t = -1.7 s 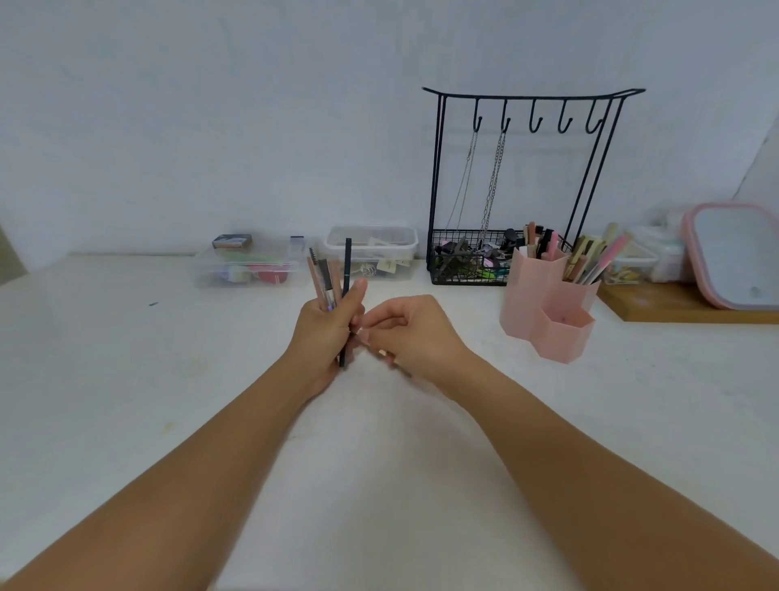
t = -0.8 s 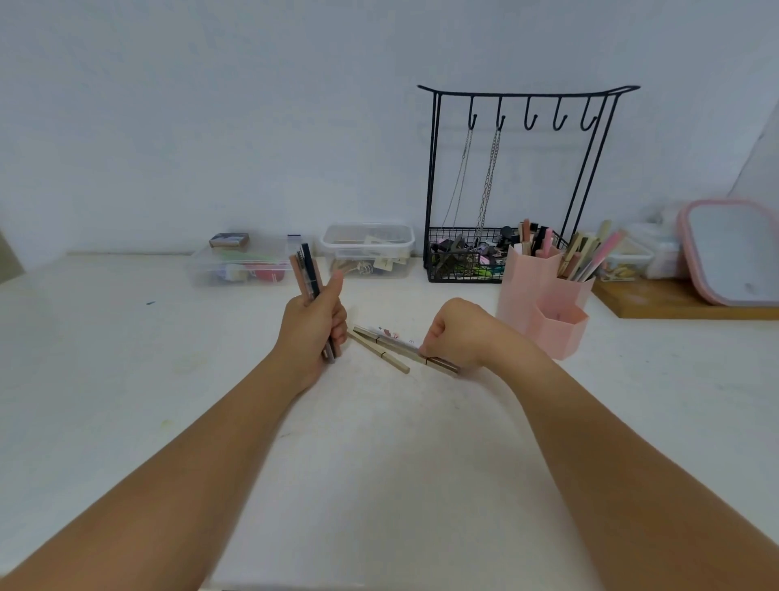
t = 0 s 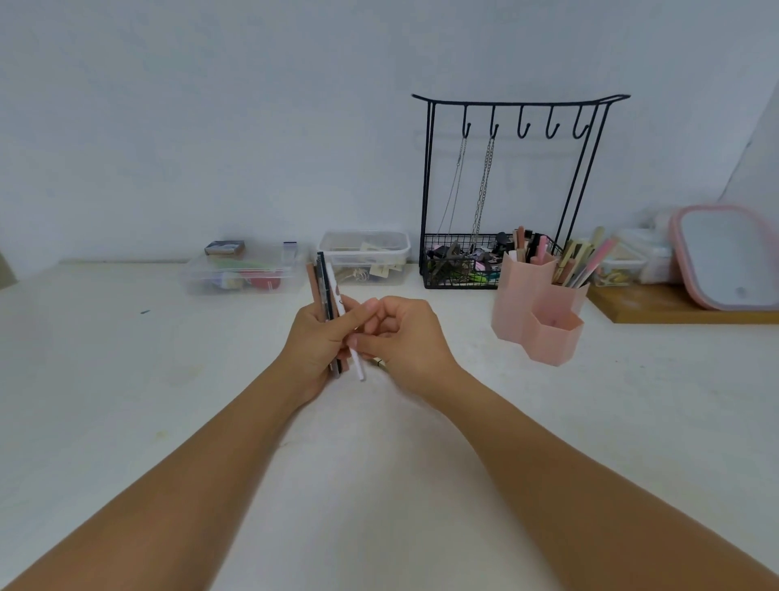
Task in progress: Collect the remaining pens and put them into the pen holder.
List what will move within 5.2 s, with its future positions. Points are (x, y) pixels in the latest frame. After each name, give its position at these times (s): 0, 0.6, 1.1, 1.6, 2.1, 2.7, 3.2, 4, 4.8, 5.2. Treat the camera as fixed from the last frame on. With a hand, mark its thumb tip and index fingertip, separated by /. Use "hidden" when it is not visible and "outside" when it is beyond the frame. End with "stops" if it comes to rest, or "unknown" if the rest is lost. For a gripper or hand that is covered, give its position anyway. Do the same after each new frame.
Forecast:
silver pen: (401, 357) (401, 357) (402, 355) (352, 309) (328, 314) hidden hidden hidden hidden hidden
slim gold pen: (402, 362) (402, 362) (402, 362) hidden hidden (399, 359) (386, 298) (351, 296) (327, 297) (336, 307)
left hand: (379, 303)/(366, 318) (336, 279)/(339, 309) (351, 283)/(326, 320) (363, 292)/(355, 313) (376, 300)/(346, 332) (354, 285)/(322, 316) (351, 292)/(338, 313) (365, 293)/(362, 303) (342, 285)/(349, 299) (368, 296)/(348, 324)
right hand: (353, 344)/(365, 335) (401, 365)/(415, 362) (413, 371)/(432, 360) (351, 334)/(353, 335) (358, 351)/(356, 350) (411, 370)/(419, 363) (390, 327)/(393, 331) (360, 317)/(356, 316) (369, 350)/(379, 338) (398, 351)/(404, 356)

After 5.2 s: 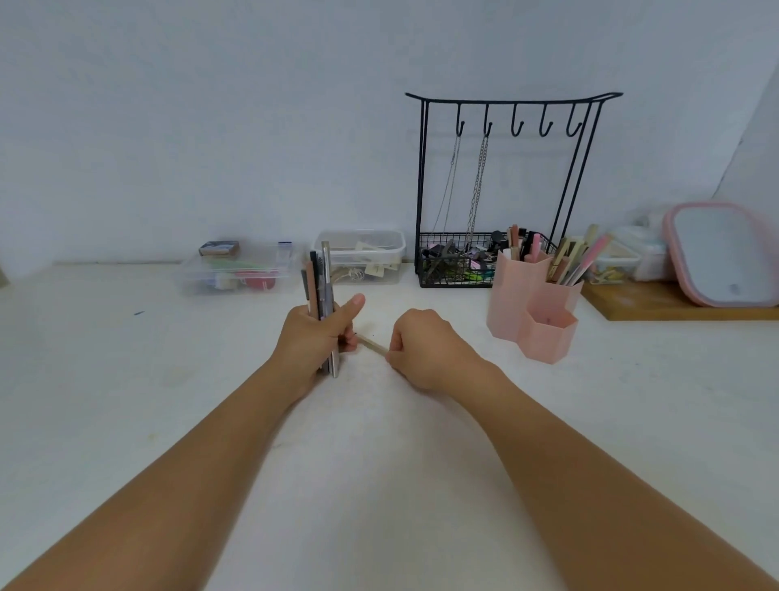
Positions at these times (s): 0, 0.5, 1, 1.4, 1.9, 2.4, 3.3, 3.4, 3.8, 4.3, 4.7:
bunch of pens: (323, 311) (313, 310) (328, 307) (330, 307) (329, 311) (338, 312) (436, 297) (430, 321) (478, 265) (444, 288) (442, 295)
slim gold pen: (382, 351) (362, 275) (336, 307) hidden hidden hidden hidden hidden hidden hidden hidden
pink pen holder: (532, 306) (532, 306) (532, 306) (532, 306) (535, 305) (464, 303) (408, 309) (408, 309) (409, 309) (412, 316) (412, 319)
left hand: (362, 296)/(342, 324) (340, 272)/(348, 311) (368, 294)/(360, 318) (364, 289)/(362, 323) (367, 295)/(341, 319) (374, 302)/(347, 323) (422, 365)/(415, 347) (396, 353)/(393, 343) (405, 332)/(369, 280) (414, 350)/(383, 279) (408, 326)/(390, 281)
right hand: (393, 351)/(399, 356) (360, 303)/(362, 300) (349, 345)/(357, 337) (351, 345)/(357, 341) (513, 301)/(522, 280) (461, 316)/(461, 309) (416, 245)/(419, 300) (405, 274)/(421, 316) (468, 203)/(455, 252) (427, 244)/(420, 293) (407, 255)/(412, 281)

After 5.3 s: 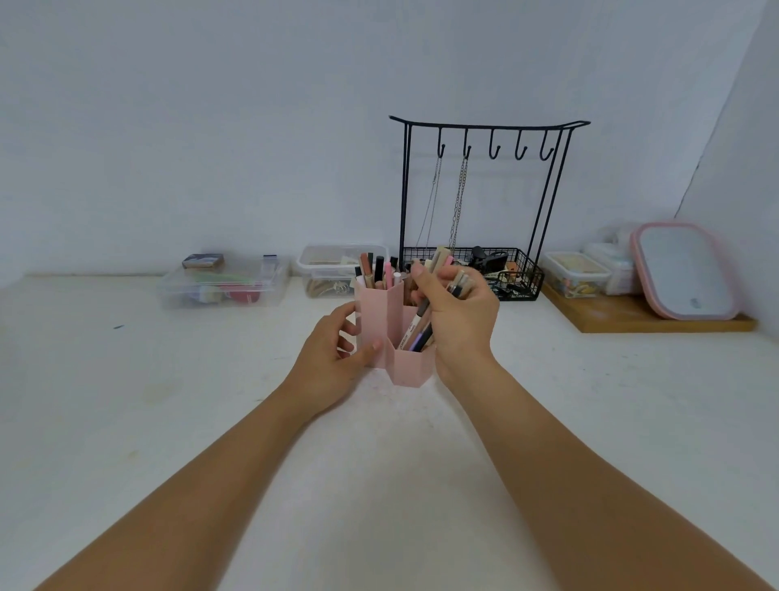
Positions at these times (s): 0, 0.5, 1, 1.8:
bunch of pens: (432, 313) (435, 315) (436, 312) (470, 279)
pink pen holder: (397, 333) (396, 332) (397, 331) (436, 289)
left hand: (382, 337)/(366, 301) (382, 336)/(365, 295) (369, 343)/(348, 303) (383, 307)/(372, 292)
right hand: (415, 269)/(432, 275) (420, 280)/(432, 283) (388, 363)/(388, 317) (413, 314)/(439, 284)

